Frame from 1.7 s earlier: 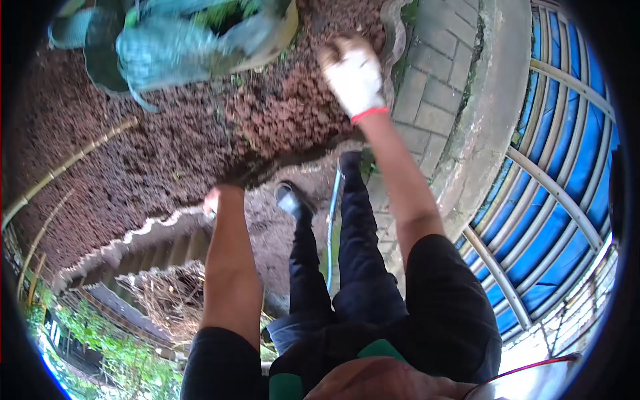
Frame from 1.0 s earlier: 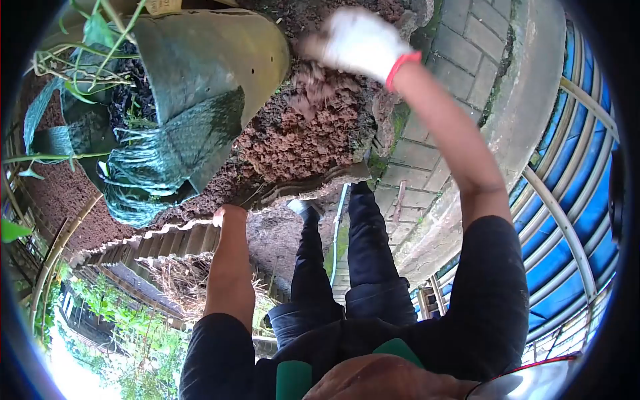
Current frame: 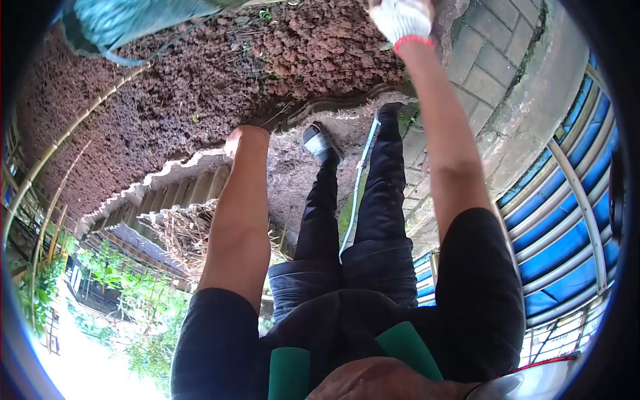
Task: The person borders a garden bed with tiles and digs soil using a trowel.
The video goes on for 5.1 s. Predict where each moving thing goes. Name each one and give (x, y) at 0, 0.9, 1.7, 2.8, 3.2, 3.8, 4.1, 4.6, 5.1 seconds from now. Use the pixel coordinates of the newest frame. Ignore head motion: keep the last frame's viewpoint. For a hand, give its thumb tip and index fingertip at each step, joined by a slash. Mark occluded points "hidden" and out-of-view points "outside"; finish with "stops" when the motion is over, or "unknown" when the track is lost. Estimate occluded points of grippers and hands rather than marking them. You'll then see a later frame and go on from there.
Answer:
right hand: outside (298, 56)/(309, 34) (227, 91)/(224, 67) (211, 136)/(198, 124) (162, 151)/(156, 136) (171, 151)/(167, 148) (203, 131)/(194, 133) (139, 85)/(130, 75) (140, 121)/(126, 115)

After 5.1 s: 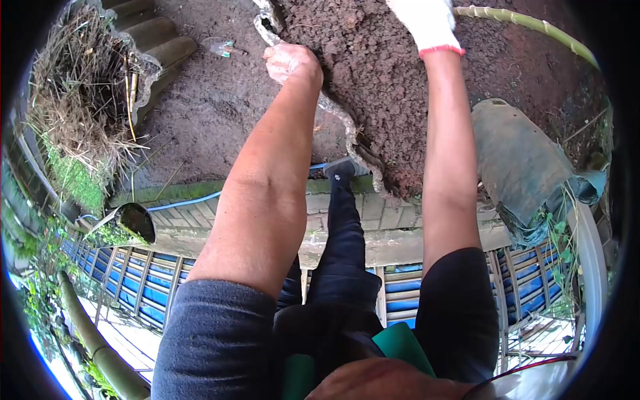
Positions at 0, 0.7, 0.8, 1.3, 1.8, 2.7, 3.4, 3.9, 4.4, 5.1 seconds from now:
left hand: (269, 53)/(284, 57) (276, 49)/(291, 52) (273, 45)/(295, 53) (276, 37)/(291, 43) (293, 60)/(302, 56) (285, 56)/(300, 57) (286, 44)/(285, 46) (287, 46)/(287, 46) (299, 36)/(296, 31) (305, 66)/(295, 67)
right hand: outside (290, 6)/outside (303, 26)/(317, 8) (300, 26)/outside (378, 128)/(393, 112) (400, 126)/(414, 105) (415, 125)/(430, 109) (389, 157)/(388, 150) (445, 183)/(449, 176) (475, 10)/(483, 0)

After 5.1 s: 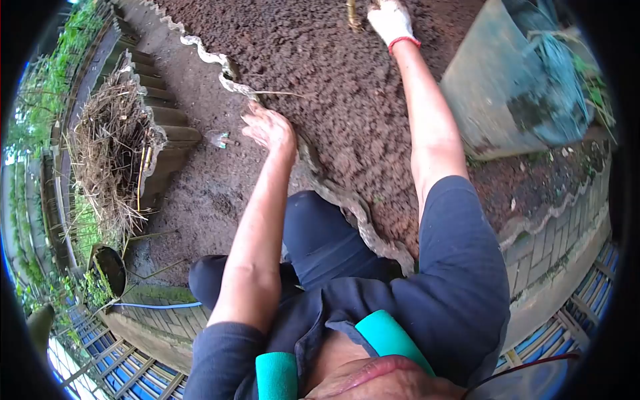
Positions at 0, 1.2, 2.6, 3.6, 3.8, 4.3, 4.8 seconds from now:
right hand: (369, 5)/outside (324, 52)/(335, 46) (321, 102)/(325, 74) (360, 139)/(366, 118) (366, 192)/(352, 177) (418, 170)/(416, 148) (402, 168)/(406, 147)

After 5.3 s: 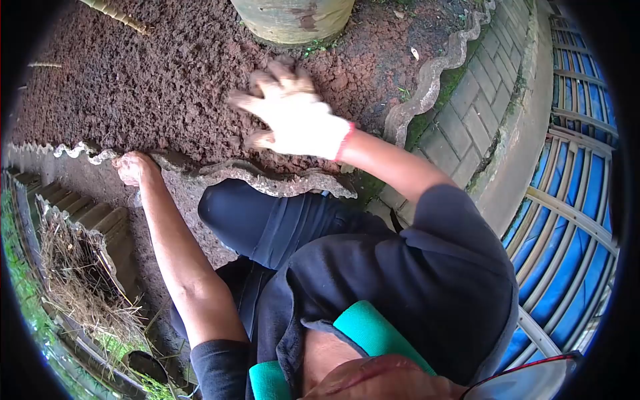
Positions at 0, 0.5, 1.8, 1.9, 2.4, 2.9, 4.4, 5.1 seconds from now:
left hand: (125, 159)/(128, 163) (122, 177)/(118, 180) (134, 153)/(128, 160) (134, 153)/(128, 160) (123, 155)/(124, 163) (111, 165)/(113, 163) (135, 313)/(139, 311) (209, 284)/(206, 287)
right hand: (252, 136)/(240, 97) (344, 63)/(355, 52) (287, 150)/(286, 139) (264, 123)/(255, 108) (211, 82)/(207, 69) (146, 93)/(143, 82) (106, 212)/(86, 211) (186, 258)/(163, 249)

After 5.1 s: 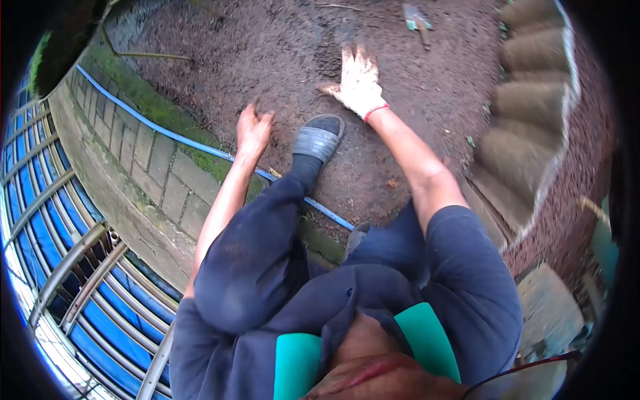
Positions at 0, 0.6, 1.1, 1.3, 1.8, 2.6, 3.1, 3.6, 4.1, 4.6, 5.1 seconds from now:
clear plastic wrapper with green label: (416, 19) (416, 19) (416, 19) (416, 19) (416, 19) (416, 19) (416, 19) (444, 19) hidden hidden hidden
left hand: (271, 112)/(258, 97) (255, 136)/(248, 125) (240, 49)/(244, 29) (510, 150)/(483, 40) (492, 211)/(492, 188) (412, 95)/(407, 89) (420, 42)/(409, 36) (435, 30)/(421, 29) outside (482, 171)/(487, 152) (497, 169)/(495, 135)
right hand: (323, 81)/(345, 43) (323, 61)/(321, 55) (533, 283)/(536, 265) (502, 325)/(510, 317) (499, 319)/(520, 318) (521, 283)/(541, 279) (485, 239)/(527, 231) (485, 234)/(520, 226) (496, 240)/(535, 226) (497, 295)/(515, 287) (413, 331)/(427, 322)

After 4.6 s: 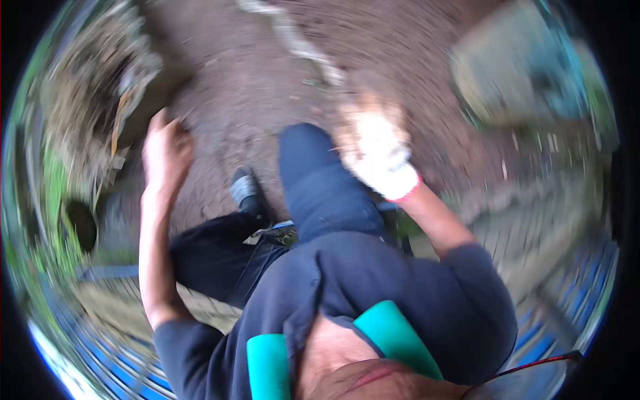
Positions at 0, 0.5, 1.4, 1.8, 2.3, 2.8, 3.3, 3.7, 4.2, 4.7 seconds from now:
left hand: (183, 137)/(179, 131) (241, 100)/(228, 93) (174, 231)/(173, 229) (288, 257)/(280, 256) (273, 185)/(274, 180) (243, 236)/(246, 234) (228, 124)/(225, 89) (348, 45)/(357, 13) (352, 55)/(358, 17) (340, 46)/(345, 9)
right hand: (350, 129)/(348, 105) (414, 236)/(416, 216) (435, 215)/(433, 201) (369, 186)/(358, 157) (378, 183)/(367, 163) (379, 182)/(385, 142) (378, 181)/(381, 138) (383, 183)/(408, 142) stops

